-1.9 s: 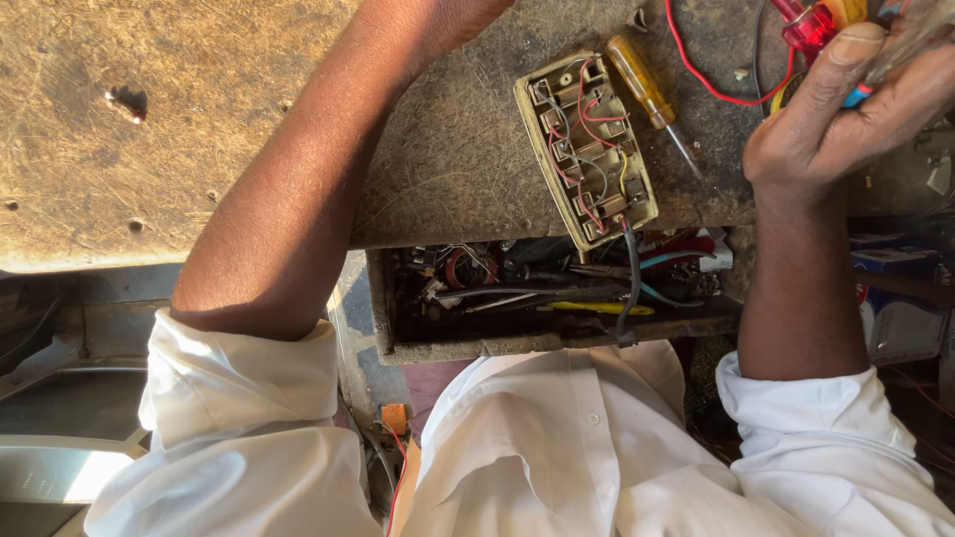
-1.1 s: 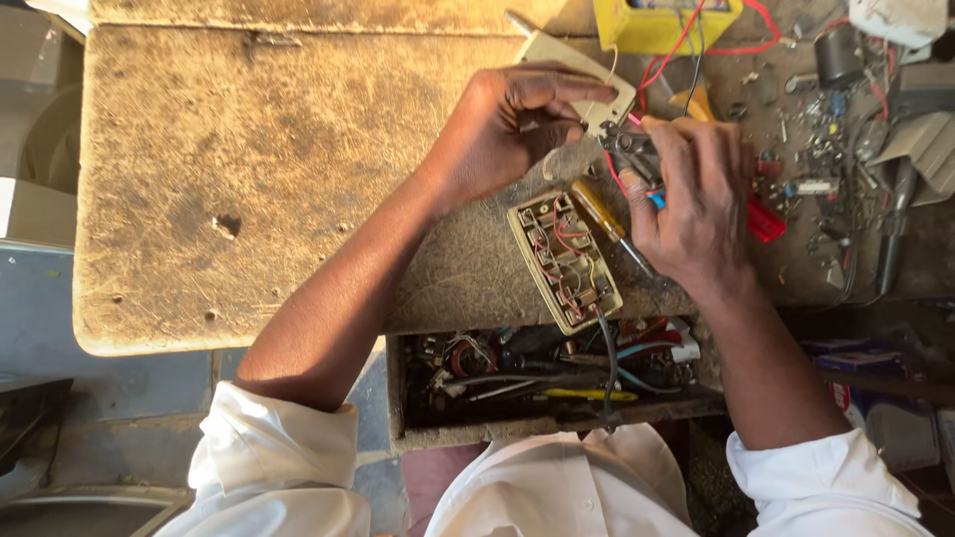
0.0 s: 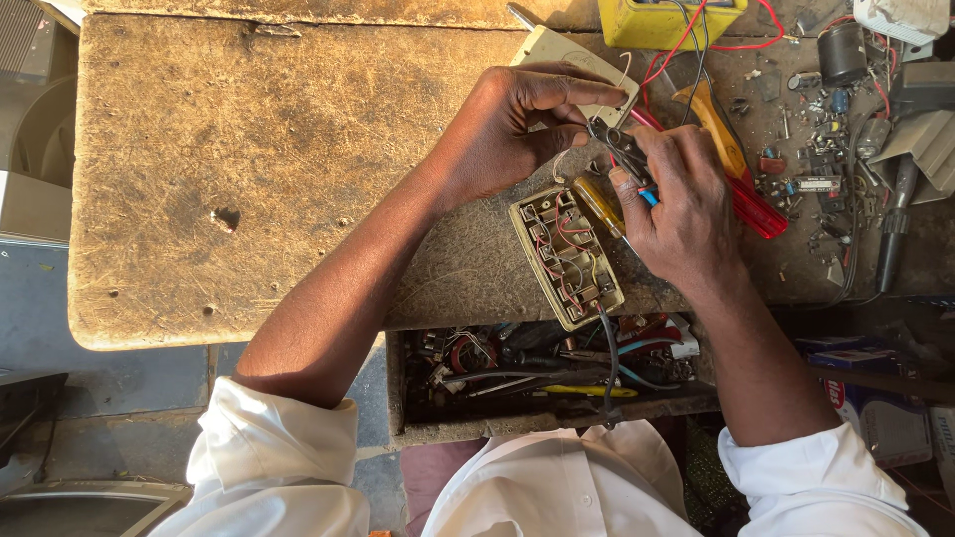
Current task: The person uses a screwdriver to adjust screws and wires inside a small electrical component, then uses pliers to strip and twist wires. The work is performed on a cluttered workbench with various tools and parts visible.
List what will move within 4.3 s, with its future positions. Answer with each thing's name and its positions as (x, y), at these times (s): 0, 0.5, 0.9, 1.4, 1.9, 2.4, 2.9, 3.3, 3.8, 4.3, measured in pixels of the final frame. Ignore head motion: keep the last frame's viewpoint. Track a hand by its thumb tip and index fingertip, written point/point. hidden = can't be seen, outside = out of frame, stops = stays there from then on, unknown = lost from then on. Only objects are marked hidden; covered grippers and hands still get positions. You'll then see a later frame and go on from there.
wire stripper with blue and orange handles: (627, 157) (664, 147) (666, 133) (629, 102) (621, 98) stops
short thin white wire: (624, 69) (577, 34) (590, 4) (576, 44) (577, 62) (581, 64) (580, 56) stops
left hand: (580, 136)/(610, 107) (566, 97)/(586, 63) (567, 70)/(561, 58) (566, 58)/(563, 46) (573, 80)/(582, 64) (570, 76)/(577, 75) (574, 73)/(584, 64) stops
right hand: (617, 177)/(634, 132) (644, 156)/(667, 109) (650, 139)/(678, 81) (619, 119)/(648, 49) (609, 114)/(637, 48) (607, 115)/(629, 83) (605, 112)/(630, 85) (608, 112)/(631, 61) (608, 112)/(630, 83) (608, 113)/(636, 49)

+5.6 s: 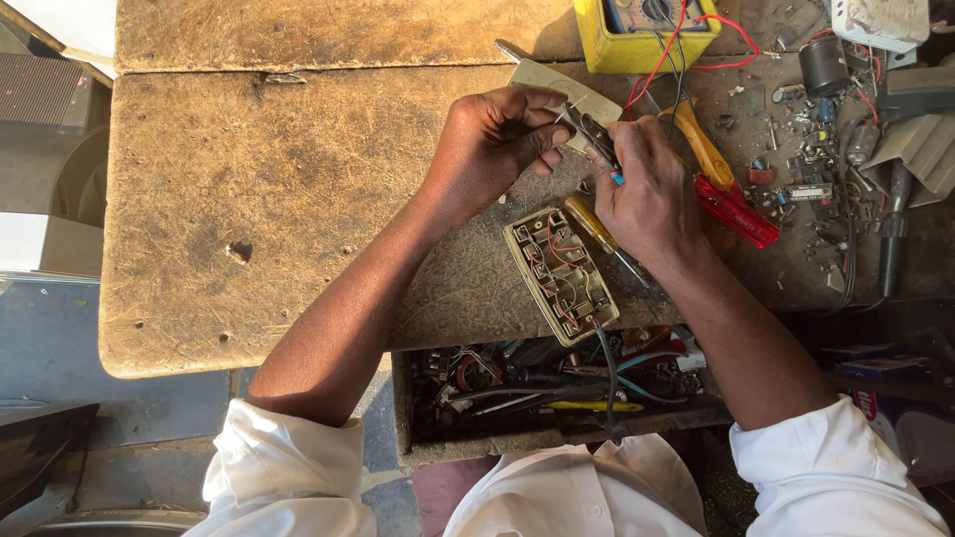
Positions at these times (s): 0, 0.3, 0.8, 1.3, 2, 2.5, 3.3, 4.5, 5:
wire stripper with blue and orange handles: (598, 145) (596, 143) (595, 145) (591, 140) (594, 140) (727, 102) (707, 138) (602, 146) (598, 145)
short thin white wire: (561, 112) (562, 109) (562, 111) (557, 112) (557, 101) (557, 92) (576, 99) (567, 122) (553, 123)
left hand: (558, 133)/(565, 104) (550, 125)/(562, 121) (551, 125)/(558, 124) (559, 125)/(567, 128) (575, 137)/(532, 135) (554, 111)/(564, 103) (563, 120)/(571, 116) (561, 134)/(571, 124) (586, 162)/(558, 150)
right hand: (595, 157)/(610, 131) (592, 155)/(609, 126) (593, 158)/(606, 129) (597, 158)/(608, 133) (591, 146)/(604, 126) (750, 81)/(720, 82) (672, 125)/(687, 102) (610, 166)/(617, 134) (597, 163)/(611, 136)

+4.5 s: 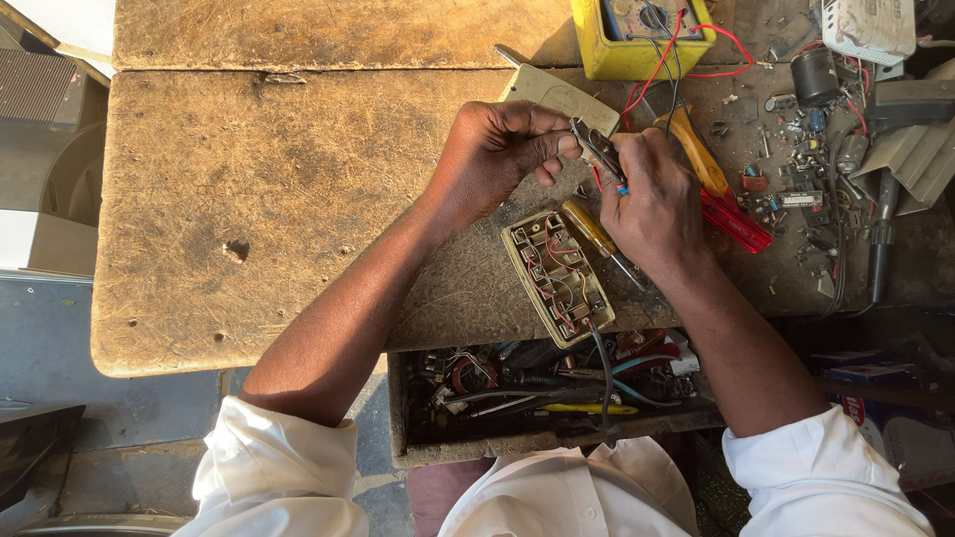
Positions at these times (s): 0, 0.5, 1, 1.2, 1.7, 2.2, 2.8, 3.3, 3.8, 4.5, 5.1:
wire stripper with blue and orange handles: (601, 155) (597, 154) (594, 158) (596, 159) (632, 141) (794, 85) (794, 94) stops
short thin white wire: (569, 131) (556, 132) (551, 141) (551, 143) (553, 157) hidden hidden (595, 155) (582, 160) (579, 152) (577, 145)
left hand: (562, 143)/(572, 134) (586, 170)/(560, 158) (588, 173)/(527, 170) (591, 172)/(525, 171) (586, 149)/(523, 166) (568, 115)/(558, 120) (582, 151)/(583, 147) (580, 162)/(587, 149) (561, 172)/(563, 154) (565, 167)/(574, 150) (558, 166)/(571, 148)
right hand: (609, 174)/(616, 143) (596, 171)/(610, 146) (584, 168)/(595, 150) (585, 168)/(596, 149) (624, 140)/(624, 124) (766, 95)/(813, 68) (693, 143)/(752, 74) (619, 155)/(626, 145) (617, 157)/(615, 153) (612, 147)/(612, 144) (600, 143)/(607, 142)

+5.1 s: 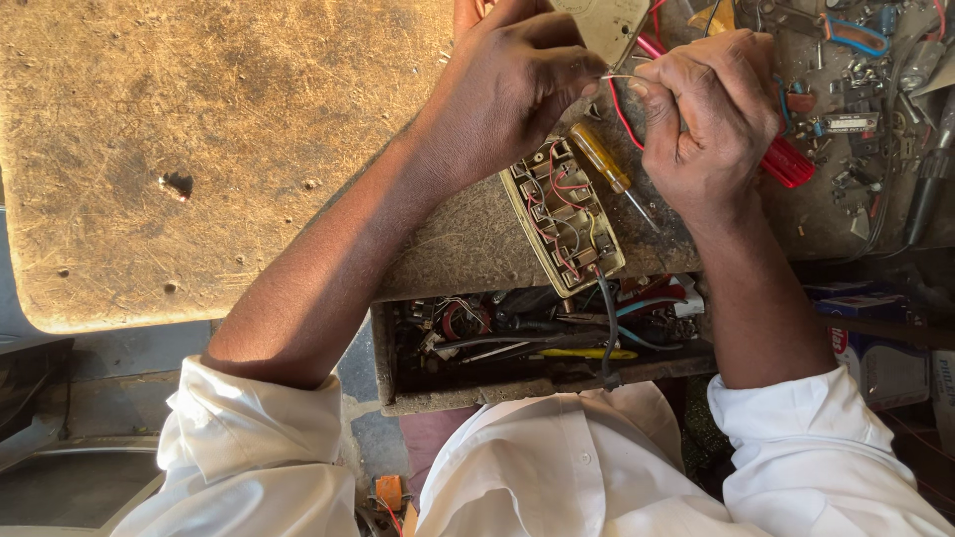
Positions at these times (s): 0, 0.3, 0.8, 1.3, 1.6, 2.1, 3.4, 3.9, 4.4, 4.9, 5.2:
short thin white wire: (615, 76) (601, 80) (609, 75) (595, 70) (580, 45) outside outside (593, 44) (600, 76) (603, 96) (602, 109)
small metal electrical component: (592, 110) (592, 110) (592, 110) (592, 110) (592, 110) (581, 112) (675, 74) (669, 81) (649, 95) stops
left hand: (592, 100)/(607, 79) (583, 89)/(593, 70) (591, 106)/(603, 72) (572, 86)/(576, 54) (565, 36)/(545, 22) (553, 8)/outside (612, 38)/outside (625, 72)/(638, 13) (627, 96)/(652, 31) (621, 123)/(637, 31) (605, 129)/(623, 40)
right hand: (640, 75)/(648, 74) (633, 77)/(638, 80) (631, 73)/(642, 77) (631, 68)/(642, 73) (618, 75)/(619, 56) (590, 113)/(578, 90) (694, 57)/(683, 32) (689, 62)/(679, 39) (662, 80)/(655, 52) (663, 76)/(654, 55) (664, 85)/(659, 75)

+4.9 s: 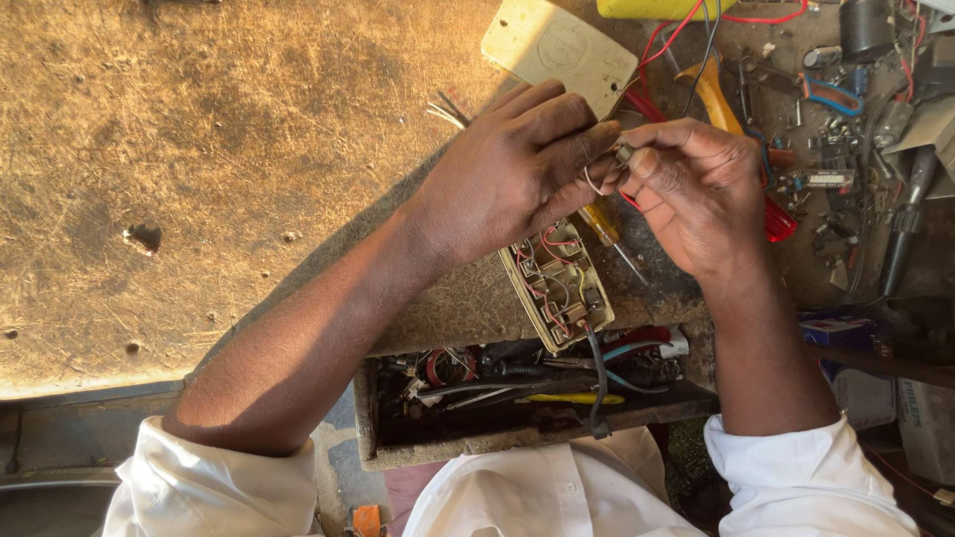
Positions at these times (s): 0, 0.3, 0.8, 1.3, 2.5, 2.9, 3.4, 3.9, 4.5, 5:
short thin white wire: (589, 178) (589, 187) (577, 188) (574, 190) hidden hidden hidden (619, 114) (612, 141) (612, 144)
left hand: (605, 200)/(617, 128) (591, 203)/(606, 133) (588, 189)/(612, 132) (590, 190)/(612, 132) (595, 207)/(610, 135) (587, 183)/(614, 121) (599, 172)/(613, 128) (586, 146)/(615, 111) (583, 157)/(592, 135) (580, 164)/(583, 137)
right hand: (640, 158)/(631, 140) (640, 164)/(636, 155) (634, 163)/(625, 146) (634, 162)/(628, 147) (631, 168)/(628, 152) (631, 158)/(628, 135) (612, 166)/(625, 132) (619, 164)/(636, 136) (634, 159)/(639, 128) (630, 157)/(644, 131)

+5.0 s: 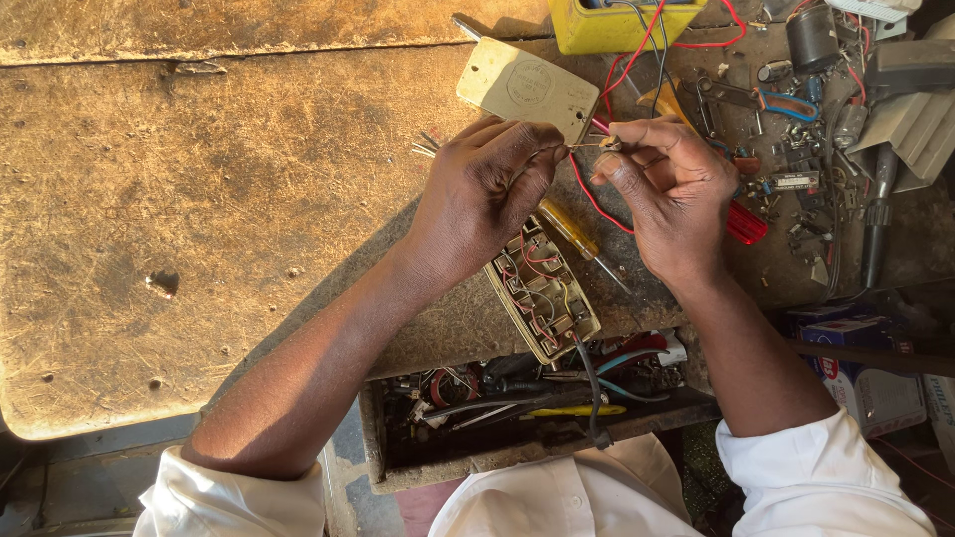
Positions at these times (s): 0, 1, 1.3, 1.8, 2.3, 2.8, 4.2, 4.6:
short thin white wire: (582, 146) (578, 156) (583, 160) (574, 166) (575, 173) (538, 190) (548, 205) (547, 206)
small metal electrical component: (612, 145) (601, 153) (597, 157) (592, 159) (590, 163) (586, 166) (578, 177) (575, 178)
left hand: (555, 167)/(555, 142) (556, 174)/(555, 154) (559, 172)/(558, 154) (558, 177)/(563, 160) (565, 183)/(576, 168) (573, 198)/(588, 179) (569, 195)/(590, 173) (570, 192)/(582, 177)
right hand: (607, 159)/(616, 134) (598, 169)/(608, 141) (593, 172)/(602, 140) (593, 175)/(605, 150) (595, 175)/(604, 153) (595, 175)/(600, 152) (588, 180)/(596, 167) (582, 178)/(589, 168)

